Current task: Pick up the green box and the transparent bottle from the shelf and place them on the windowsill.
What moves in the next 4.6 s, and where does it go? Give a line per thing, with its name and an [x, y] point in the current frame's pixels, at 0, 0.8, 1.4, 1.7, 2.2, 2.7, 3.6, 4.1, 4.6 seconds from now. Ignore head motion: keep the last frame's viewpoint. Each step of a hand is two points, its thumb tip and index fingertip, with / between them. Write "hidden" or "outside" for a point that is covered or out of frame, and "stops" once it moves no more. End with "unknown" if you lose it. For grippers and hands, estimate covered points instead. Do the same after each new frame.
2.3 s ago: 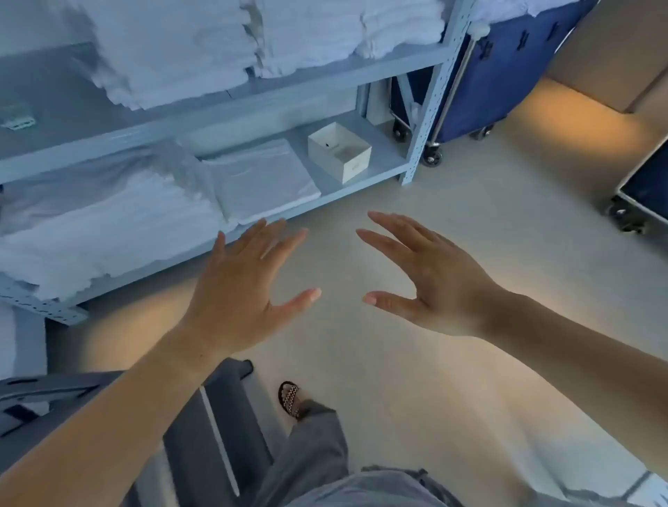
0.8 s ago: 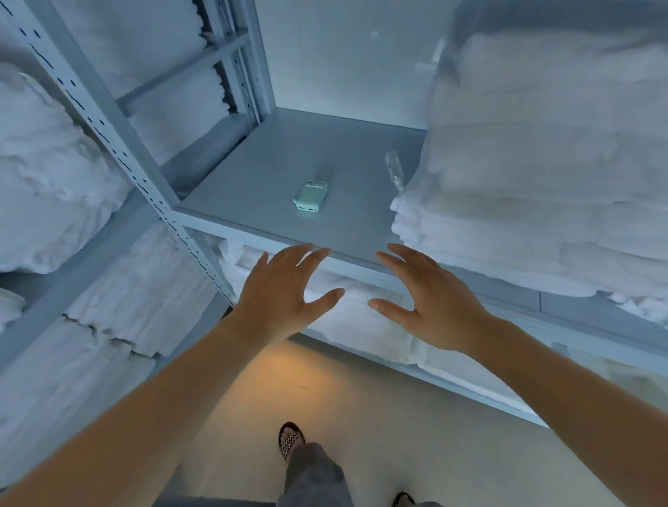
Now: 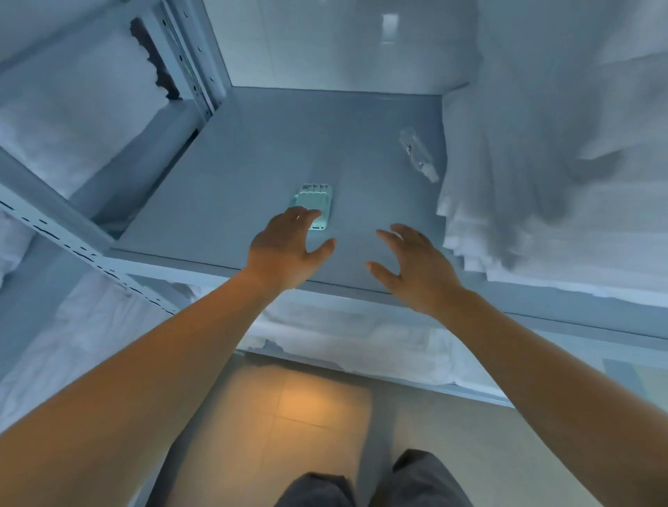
mint green power bank box: [314, 205] [333, 186] [331, 184] [323, 205] [306, 221] [300, 246] outside hidden hidden
transparent spray bottle: [419, 155] [419, 155] [405, 159] [381, 194] [381, 212] [374, 246] outside hidden hidden
left hand: [331, 239]/[316, 211] [344, 195]/[336, 174] [338, 194]/[333, 172] [330, 219]/[326, 194] [321, 236]/[311, 209] [304, 262]/[305, 237] outside unknown
right hand: [369, 262]/[379, 228] [374, 178]/[386, 157] [397, 182]/[400, 156] [373, 205]/[384, 179] [376, 226]/[386, 200] [372, 256]/[386, 233] outside unknown

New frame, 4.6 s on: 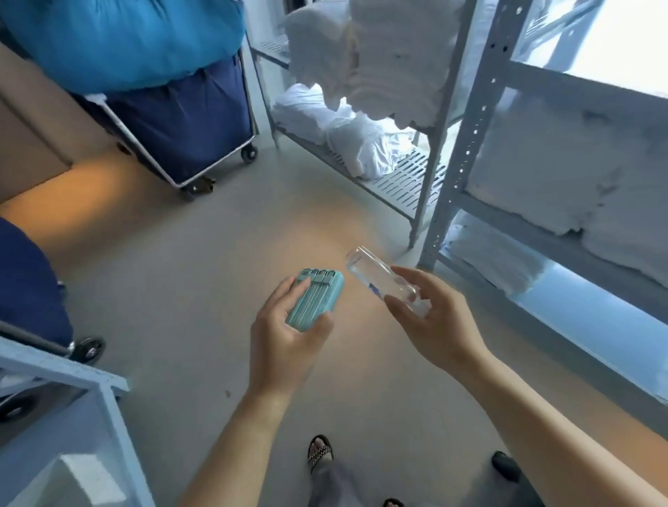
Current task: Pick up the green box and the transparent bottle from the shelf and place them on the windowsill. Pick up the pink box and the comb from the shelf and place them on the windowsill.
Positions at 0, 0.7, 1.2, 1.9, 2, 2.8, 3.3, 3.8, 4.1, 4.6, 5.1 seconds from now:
mint green power bank box: [314, 298] [508, 144] [646, 101] outside outside outside stops
transparent spray bottle: [385, 280] [598, 141] outside outside outside outside outside outside stops
left hand: [327, 315]/[310, 276] [519, 146]/[521, 121] [665, 96]/outside outside outside outside outside outside [597, 20]/[567, 20] outside outside
right hand: [388, 297]/[389, 267] [589, 154]/[611, 132] outside outside outside outside outside outside [603, 27]/[600, 11] outside outside

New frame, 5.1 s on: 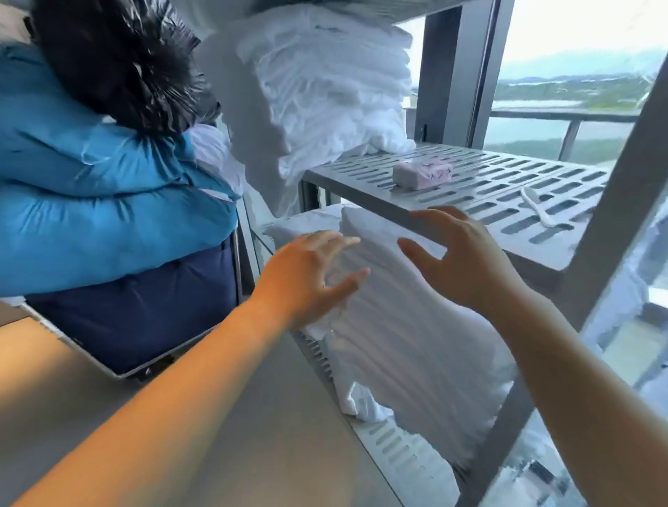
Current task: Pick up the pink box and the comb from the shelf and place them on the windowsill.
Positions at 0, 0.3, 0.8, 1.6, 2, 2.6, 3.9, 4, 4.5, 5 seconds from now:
pink box-shaped pack: [422, 172] [422, 172] [422, 172] [428, 170] [427, 170] [424, 178] [448, 243] [475, 288] hidden hidden
white comb: [539, 207] [539, 207] [539, 207] [533, 214] [522, 215] [505, 228] [579, 327] [656, 419] hidden hidden
left hand: [366, 270]/[359, 238] [376, 216]/[375, 200] [428, 175]/[429, 155] [431, 185]/[442, 167] [430, 185]/[441, 168] [425, 189]/[436, 175] [435, 271]/[466, 255] [457, 319]/[500, 302] unknown
right hand: [400, 237]/[409, 208] [405, 199]/[419, 180] [476, 185]/[499, 173] [500, 203]/[515, 213] [500, 208]/[511, 211] [497, 212]/[504, 215] [565, 364]/[577, 357] [651, 486]/[657, 472] unknown

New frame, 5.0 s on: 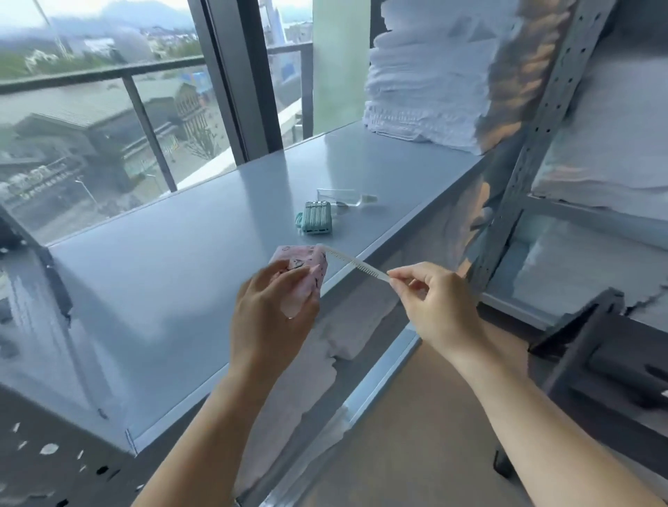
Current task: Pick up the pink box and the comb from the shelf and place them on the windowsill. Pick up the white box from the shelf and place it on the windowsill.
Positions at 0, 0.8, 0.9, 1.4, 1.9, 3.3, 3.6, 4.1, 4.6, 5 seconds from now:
pink box-shaped pack: [297, 274] [267, 249] [265, 252] stops
white comb: [367, 269] [304, 233] [307, 240] stops
left hand: [313, 291]/[310, 271] [297, 257]/[280, 240] [298, 257]/[278, 241] [280, 293]/[223, 291] outside unknown
right hand: [394, 278]/[388, 276] [322, 234]/[320, 234] [323, 239]/[320, 235] [282, 270]/[257, 253] outside unknown

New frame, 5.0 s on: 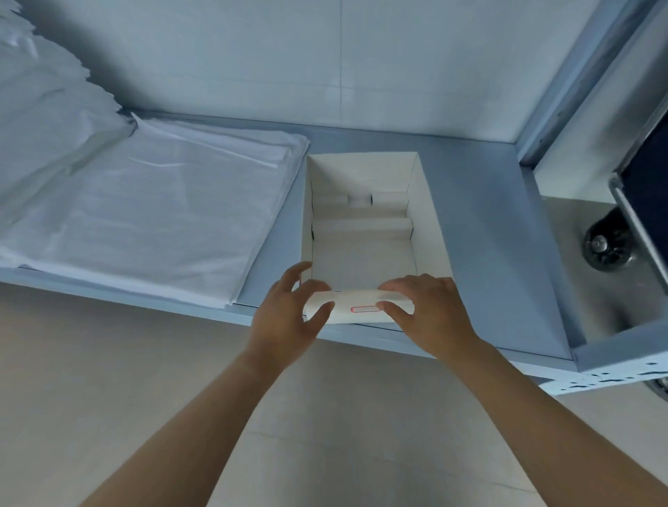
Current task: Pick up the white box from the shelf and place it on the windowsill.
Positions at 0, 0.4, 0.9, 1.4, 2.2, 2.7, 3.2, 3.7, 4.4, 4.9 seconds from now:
open white cardboard box: [367, 236] [368, 242] [373, 255] [313, 283] hidden hidden hidden hidden hidden hidden
left hand: [330, 303]/[330, 285] [334, 295]/[325, 268] [310, 283]/[302, 251] [213, 338]/[234, 294] unknown
right hand: [380, 301]/[379, 288] [399, 299]/[394, 295] [413, 317]/[412, 313] [377, 340]/[374, 331] unknown

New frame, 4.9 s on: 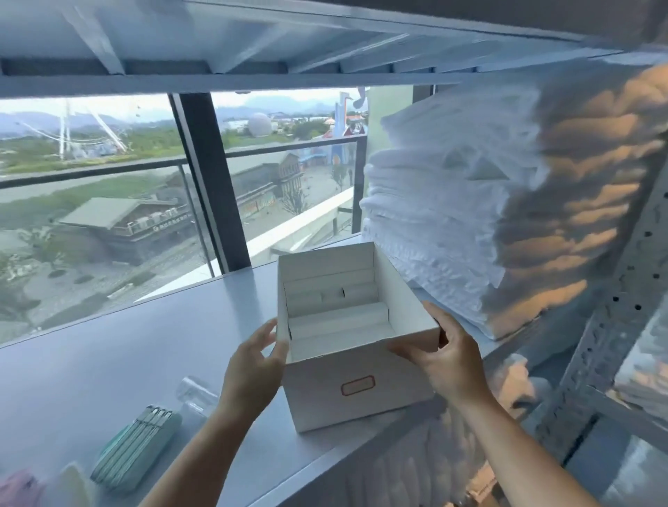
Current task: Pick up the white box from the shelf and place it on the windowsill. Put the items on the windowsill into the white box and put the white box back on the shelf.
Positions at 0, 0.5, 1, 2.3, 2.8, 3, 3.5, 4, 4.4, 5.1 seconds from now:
mint green power bank box: [136, 448] [136, 448] [136, 448] [157, 431] [161, 332] [215, 284] [269, 270] [270, 273] [302, 273] [302, 307]
transparent spray bottle: [199, 397] [199, 397] [199, 397] [190, 392] [239, 261] [297, 254] [315, 247] [341, 300] stops
open white cardboard box: [350, 335] [340, 320] [319, 316] [322, 321] stops
left hand: [287, 333]/[285, 314] [302, 327]/[289, 306] [277, 317]/[276, 304] [155, 447]/[153, 405] [164, 339]/[164, 311] [220, 288]/[214, 265] [275, 273]/[263, 254] [281, 274]/[266, 256] [309, 276]/[299, 257] [309, 300]/[296, 282]
right hand: [388, 346]/[416, 304] [392, 319]/[398, 275] [368, 317]/[377, 274] [192, 407]/[208, 379] [252, 271]/[259, 247] [304, 264]/[310, 247] [318, 256]/[318, 243] [327, 257]/[325, 240] [349, 265]/[344, 253] [355, 266]/[345, 253]

